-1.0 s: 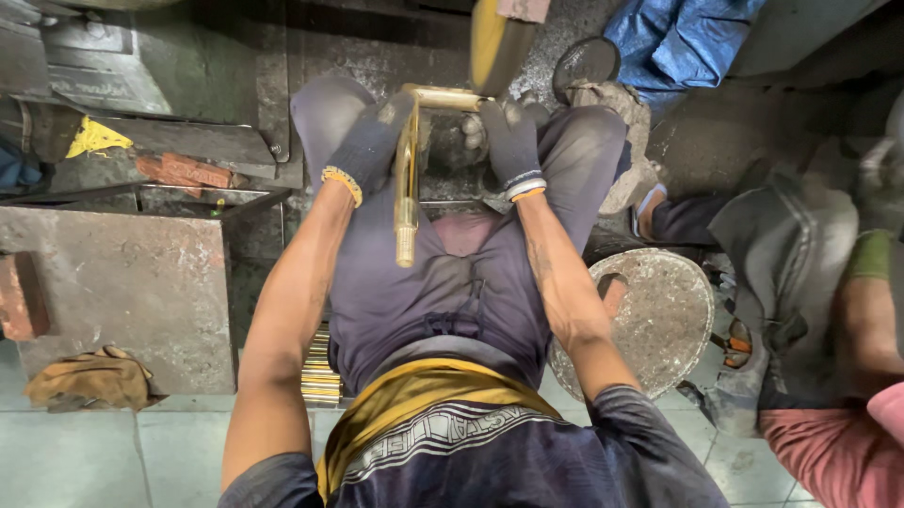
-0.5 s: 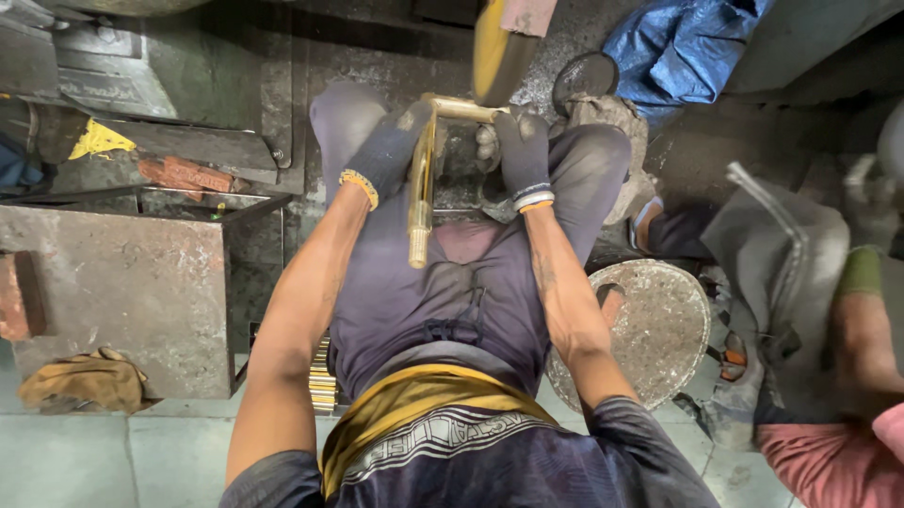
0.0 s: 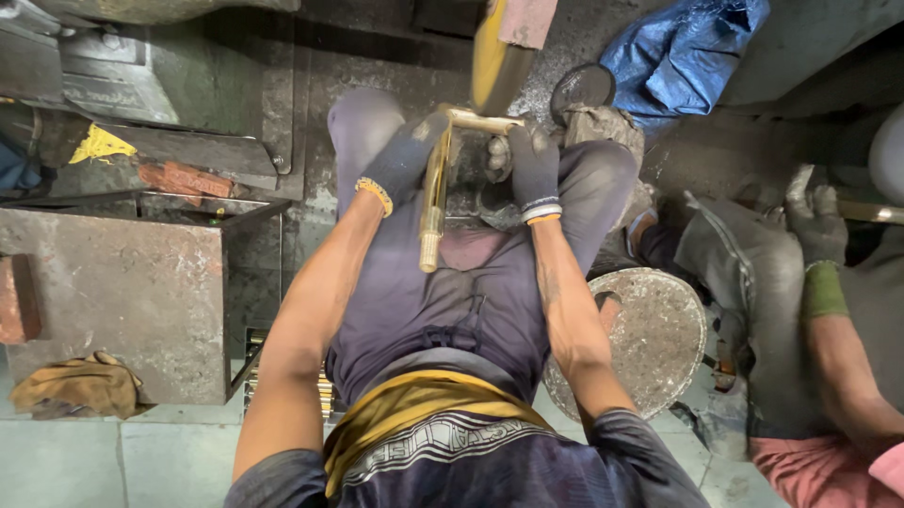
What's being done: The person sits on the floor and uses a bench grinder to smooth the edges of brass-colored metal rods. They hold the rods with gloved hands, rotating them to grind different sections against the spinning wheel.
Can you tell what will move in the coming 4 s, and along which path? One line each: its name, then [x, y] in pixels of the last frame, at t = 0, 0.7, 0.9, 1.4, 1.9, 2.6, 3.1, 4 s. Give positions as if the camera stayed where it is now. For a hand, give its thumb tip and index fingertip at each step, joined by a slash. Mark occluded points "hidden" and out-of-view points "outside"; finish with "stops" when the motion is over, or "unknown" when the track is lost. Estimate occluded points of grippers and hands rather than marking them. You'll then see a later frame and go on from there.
L-shaped brass rod: [438, 164] [451, 167] [452, 167] [452, 164] [445, 171] [514, 217] [513, 264] [584, 257]
dirty gray-beige rag: hidden hidden hidden hidden hidden [535, 260] [476, 235] [475, 236]
left hand: [441, 119]/[453, 135] [459, 122]/[467, 137] [459, 123]/[468, 136] [465, 121]/[472, 135] [471, 129]/[477, 149] [544, 229]/[540, 205] [496, 262]/[522, 224] [469, 236]/[492, 215]
right hand: [513, 127]/[505, 130] [530, 131]/[524, 127] [531, 135]/[521, 134] [535, 140]/[523, 138] [537, 165]/[528, 160] [522, 263]/[532, 252] [540, 319]/[560, 288] [608, 234]/[591, 219]

